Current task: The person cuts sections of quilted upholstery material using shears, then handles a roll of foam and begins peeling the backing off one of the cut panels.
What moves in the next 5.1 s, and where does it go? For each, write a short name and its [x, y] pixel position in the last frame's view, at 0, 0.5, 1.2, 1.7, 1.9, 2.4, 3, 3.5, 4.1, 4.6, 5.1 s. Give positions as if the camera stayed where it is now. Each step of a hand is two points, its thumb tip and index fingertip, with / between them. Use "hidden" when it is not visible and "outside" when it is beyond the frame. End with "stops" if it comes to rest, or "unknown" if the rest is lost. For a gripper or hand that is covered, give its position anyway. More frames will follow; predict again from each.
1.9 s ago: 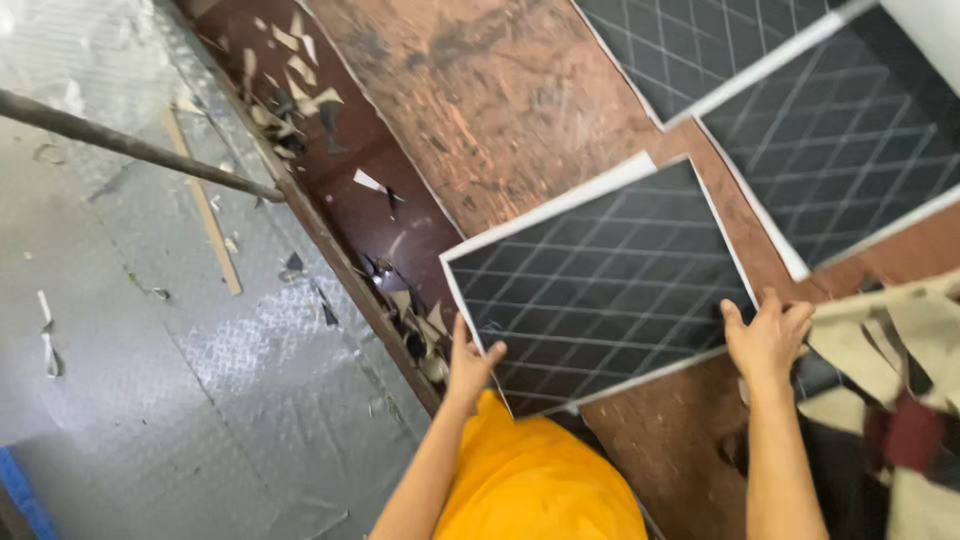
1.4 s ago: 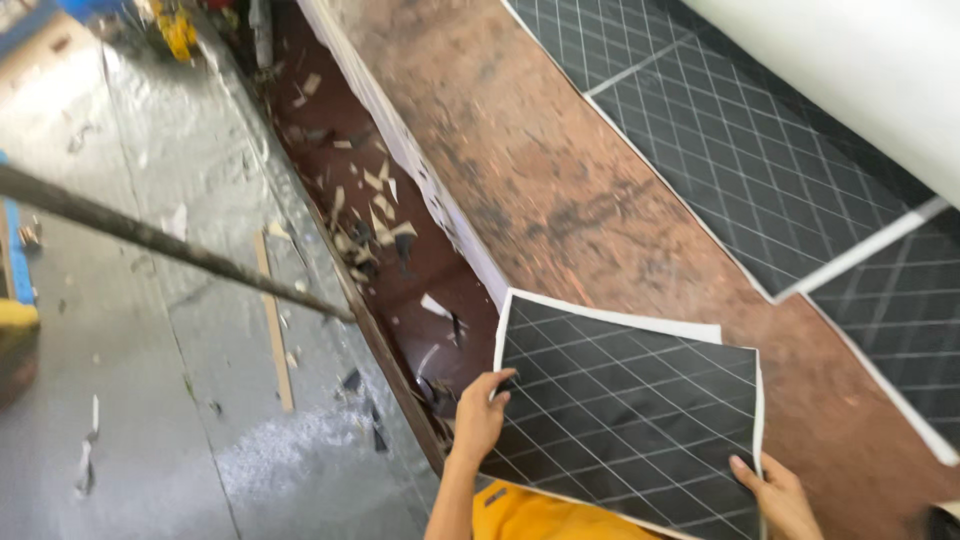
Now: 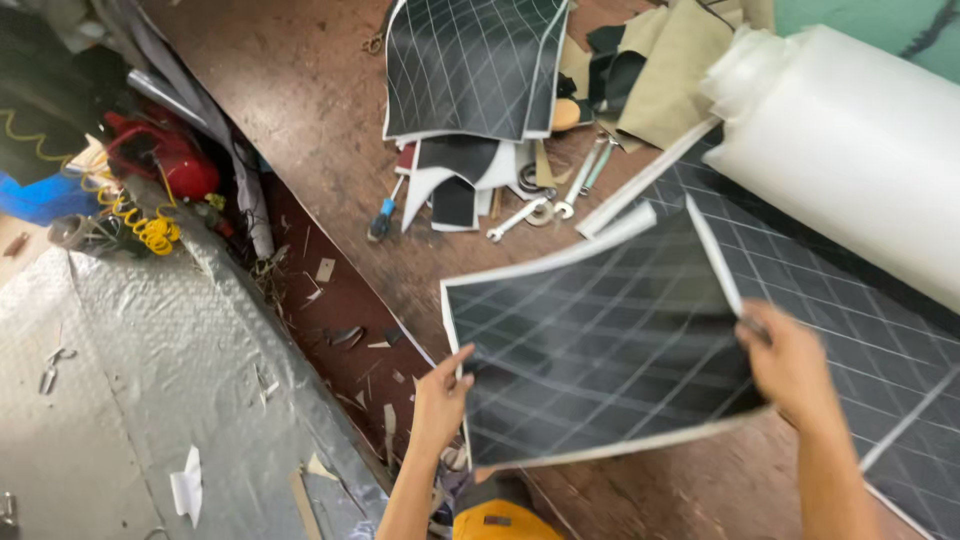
small black quilted panel with foam backing: [600, 345] [490, 31] [538, 0] hidden hidden hidden hidden hidden hidden hidden hidden
large white foam roll: [855, 150] [855, 150] [855, 150] [855, 150] [855, 150] outside outside outside outside outside outside
long foam sheet with black quilted panels: [870, 345] [870, 345] [870, 345] [870, 345] [870, 345] outside outside outside stops
left hand: [470, 377]/[471, 342] [468, 136]/[456, 120] [568, 306]/[578, 293] [664, 313]/[662, 307] [699, 326]/[681, 322] [682, 362]/[668, 359] [593, 387]/[584, 384] [730, 450]/[767, 421] outside outside [787, 462]/[814, 436]
right hand: [741, 320]/[746, 296] outside [603, 495]/[623, 499] outside outside outside outside outside outside outside outside

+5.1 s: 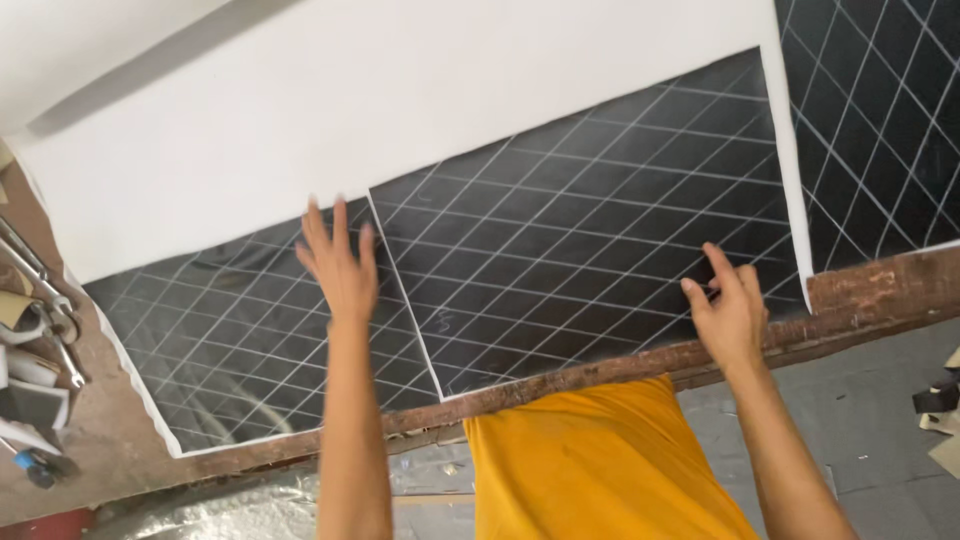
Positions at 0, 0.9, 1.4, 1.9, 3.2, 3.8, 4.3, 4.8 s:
long foam sheet with black quilted panels: [408, 293] [422, 286] [432, 290] [421, 258] stops
left hand: [368, 234]/[340, 203] [341, 417]/[316, 427] [380, 402]/[388, 407] [395, 400]/[361, 388] [263, 259]/[237, 240] stops
right hand: [683, 288]/[702, 250] [788, 283]/[804, 289] [777, 290]/[789, 309] [783, 322]/[806, 317] [438, 179]/[445, 172] [457, 168]/[461, 165] [457, 154]/[469, 149] [441, 165]/[439, 153]

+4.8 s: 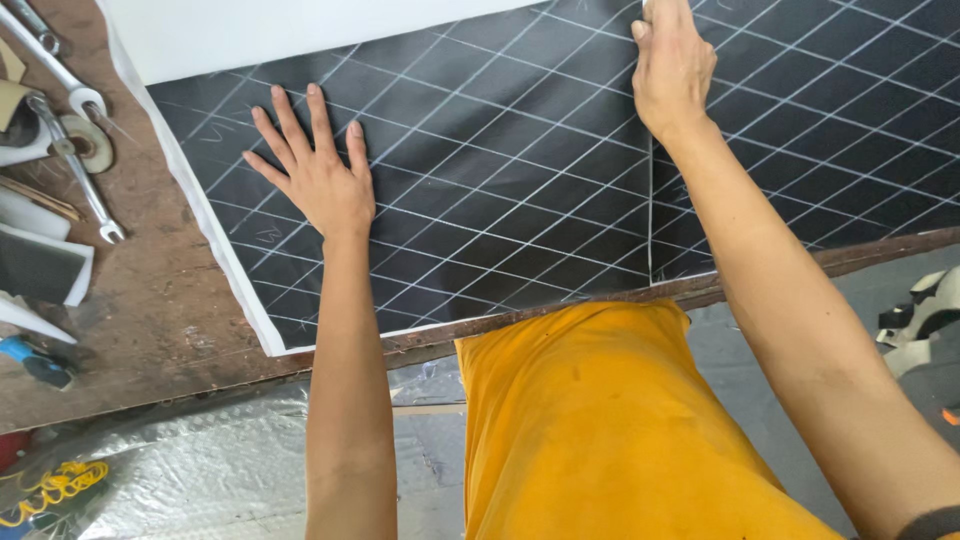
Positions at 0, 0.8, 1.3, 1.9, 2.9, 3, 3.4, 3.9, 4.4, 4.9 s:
left hand: [353, 125]/[313, 87] [521, 151]/[510, 92] [524, 148]/[515, 90] [486, 106]/[464, 52] [501, 124]/[476, 71] [501, 123]/[477, 71] [501, 123]/[477, 69] [576, 154]/[566, 91] [582, 162]/[576, 99] [586, 164]/[587, 108]
right hand: [644, 29]/[653, 10] [637, 30]/[651, 33] [641, 29]/[654, 30] [635, 33]/[646, 27] [623, 44]/[635, 46] [623, 38]/[635, 40] [622, 41]/[636, 43] [620, 41]/[635, 42] [580, 227]/[592, 167] [594, 307]/[600, 247]

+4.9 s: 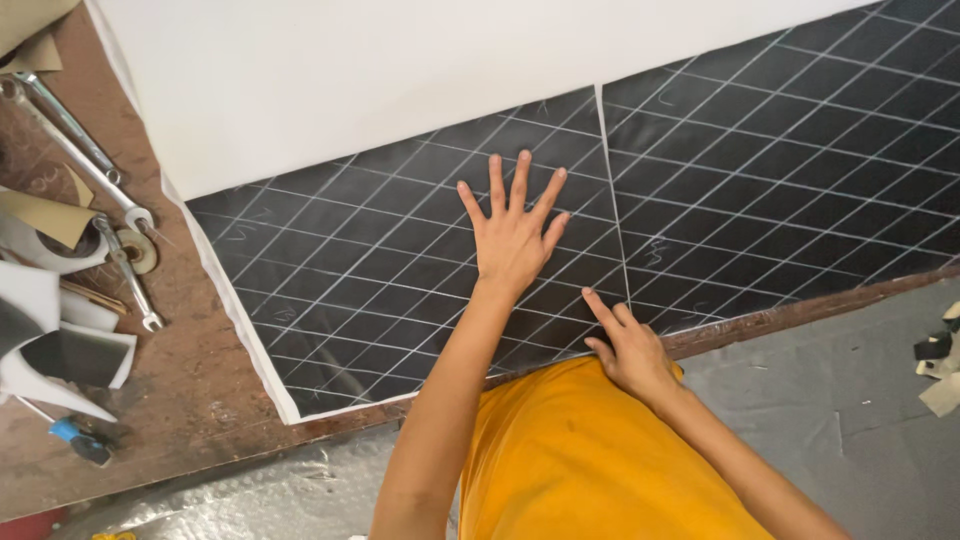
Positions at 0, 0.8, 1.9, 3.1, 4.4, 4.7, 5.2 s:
left hand: [566, 215]/[561, 169] [419, 309]/[395, 278] [545, 288]/[546, 255] [704, 256]/[687, 226] [906, 192]/[916, 149] outside [917, 268]/[894, 244]
right hand: [588, 341]/[588, 286] [626, 355]/[627, 319] [619, 375]/[617, 345] [848, 212]/[861, 181] outside outside unknown

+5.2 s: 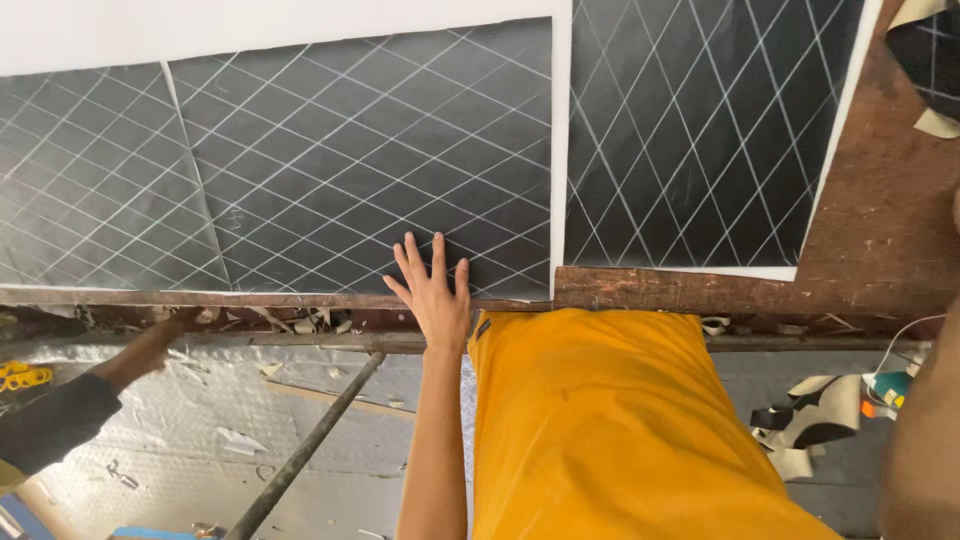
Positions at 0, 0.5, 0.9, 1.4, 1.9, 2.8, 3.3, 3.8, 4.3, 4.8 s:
black-handled shears: [930, 214] [921, 239] [591, 370] [570, 340] [576, 335] [573, 239] [572, 180] [562, 98] [582, 62] [638, 1]
left hand: [466, 261]/[440, 233] [520, 180]/[517, 136] [530, 179]/[529, 133] [528, 186]/[527, 140] [527, 189]/[527, 144] [530, 182]/[528, 138] [535, 182]/[530, 132] [533, 186]/[530, 136] [542, 147]/[534, 97] [561, 134]/[552, 86]

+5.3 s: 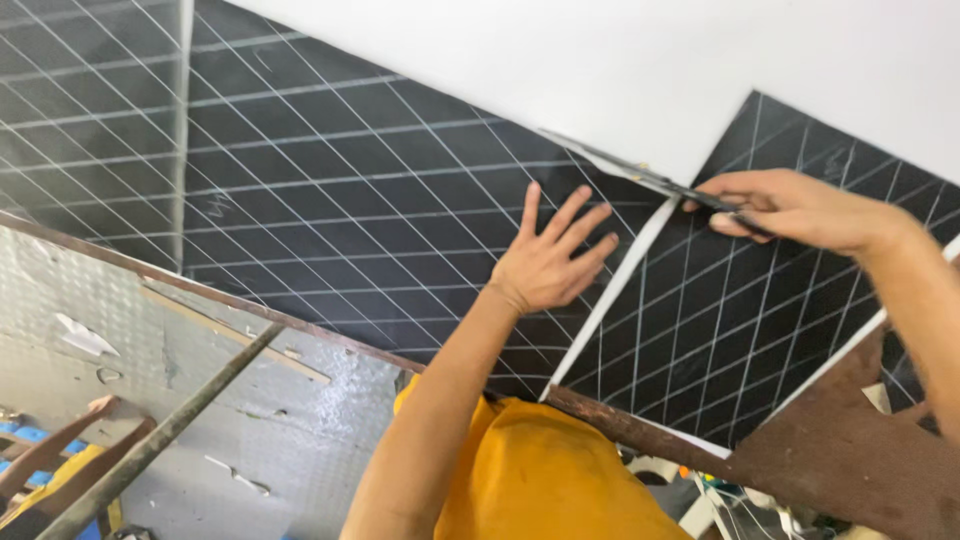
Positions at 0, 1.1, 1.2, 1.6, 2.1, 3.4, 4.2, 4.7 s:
black-handled shears: [667, 185] [524, 135] [498, 119] [443, 81] [349, 46] outside outside outside
left hand: [596, 267]/[610, 236] [580, 285]/[606, 250] [589, 284]/[614, 252] [626, 284]/[655, 248] [450, 217]/[468, 193] [220, 62]/[202, 12] stops
right hand: [700, 218]/[687, 207] [527, 166]/[552, 156] [505, 153]/[530, 147] [461, 113]/[484, 113] [378, 83]/[398, 96] outside outside outside

